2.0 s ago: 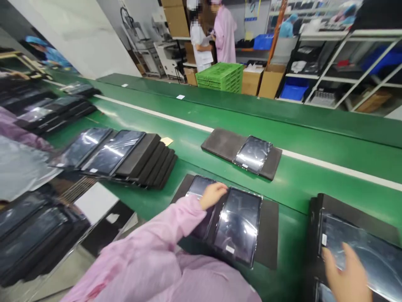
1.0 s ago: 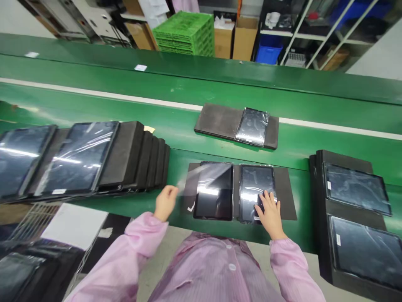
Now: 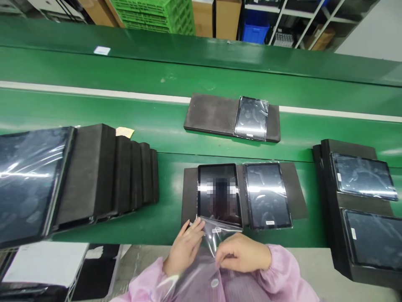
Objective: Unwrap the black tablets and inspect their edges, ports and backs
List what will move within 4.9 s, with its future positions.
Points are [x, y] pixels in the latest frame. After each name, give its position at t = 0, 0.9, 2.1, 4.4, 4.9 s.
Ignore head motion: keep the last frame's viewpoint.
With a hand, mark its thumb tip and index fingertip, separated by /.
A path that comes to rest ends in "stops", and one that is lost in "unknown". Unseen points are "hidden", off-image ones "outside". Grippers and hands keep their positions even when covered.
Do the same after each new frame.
clear screen film with label: [201, 256] [219, 197] [229, 197] hidden hidden
left hand: [198, 238]/[206, 234] [239, 183]/[235, 171] [257, 220]/[254, 225] unknown
right hand: [220, 265]/[215, 274] [302, 222]/[298, 215] [284, 187]/[280, 183] unknown

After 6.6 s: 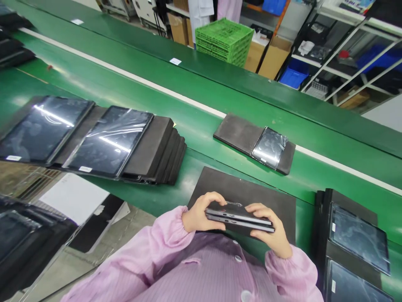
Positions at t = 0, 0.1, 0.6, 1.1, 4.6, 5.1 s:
black tablet: [239, 224] [237, 216] [240, 215] [234, 213] [240, 178] [234, 212]
black tablet: [240, 217] [238, 209] [244, 215] [238, 213] [244, 174] [240, 212]
left hand: [225, 229]/[220, 204] [221, 215]/[216, 197] [239, 180]/[238, 171] [239, 177]/[241, 169] [246, 187]/[248, 168] [240, 193]/[238, 176]
right hand: [249, 228]/[250, 211] [243, 220]/[243, 206] [238, 213]/[243, 200] [242, 177]/[243, 168] [231, 168]/[231, 156] [243, 194]/[247, 180]

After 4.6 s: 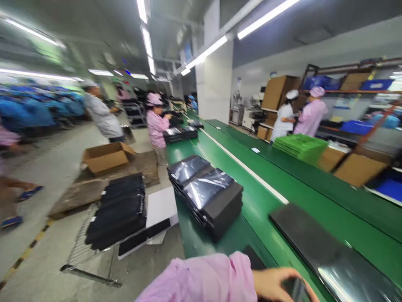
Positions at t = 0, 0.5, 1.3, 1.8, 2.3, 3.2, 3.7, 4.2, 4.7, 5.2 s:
black tablet: [294, 291] outside outside outside outside outside outside outside hidden hidden
black tablet: [301, 290] outside outside outside outside hidden outside outside outside outside
left hand: outside/[308, 286] outside/[291, 289] [309, 298]/outside [311, 274]/[321, 290] outside/[296, 288] outside outside outside outside outside
right hand: [284, 265]/[286, 251] outside outside/[308, 294] [313, 287]/[306, 278] outside outside outside outside outside unknown

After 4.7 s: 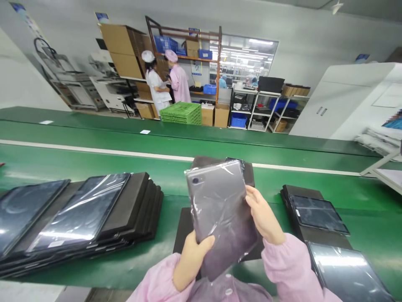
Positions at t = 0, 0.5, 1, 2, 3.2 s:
black tablet: hidden hidden hidden [192, 233] [232, 222]
black tablet: [222, 218] [229, 224] [222, 230] [260, 228] [265, 229]
clear plastic back film: [220, 214] [220, 220] [221, 227] hidden hidden
clear plastic back film: hidden hidden hidden [192, 230] [214, 222]
left hand: [215, 237]/[214, 232] [216, 243]/[216, 235] [208, 259]/[207, 246] [187, 244]/[184, 242] [211, 261]/[217, 241]

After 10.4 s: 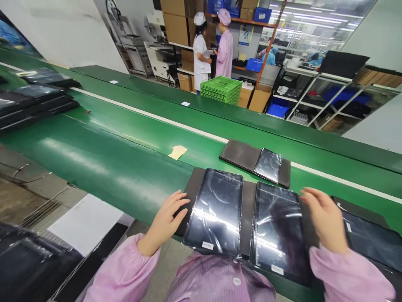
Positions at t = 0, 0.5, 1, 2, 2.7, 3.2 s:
clear screen film with label: [215, 211] [216, 214] [210, 237] [225, 181] [218, 201] [218, 201]
clear screen film with label: [278, 231] [278, 231] [278, 231] [278, 231] [268, 235] [267, 256]
left hand: [185, 208]/[189, 202] [197, 202]/[196, 187] [191, 211]/[190, 218] [206, 178]/[202, 165] [265, 244]/[274, 238] [257, 233]/[253, 238]
right hand: [305, 193]/[302, 190] [237, 175]/[235, 178] [246, 224]/[235, 220] [241, 186]/[240, 187] [290, 190]/[290, 194] [344, 258]/[330, 252]

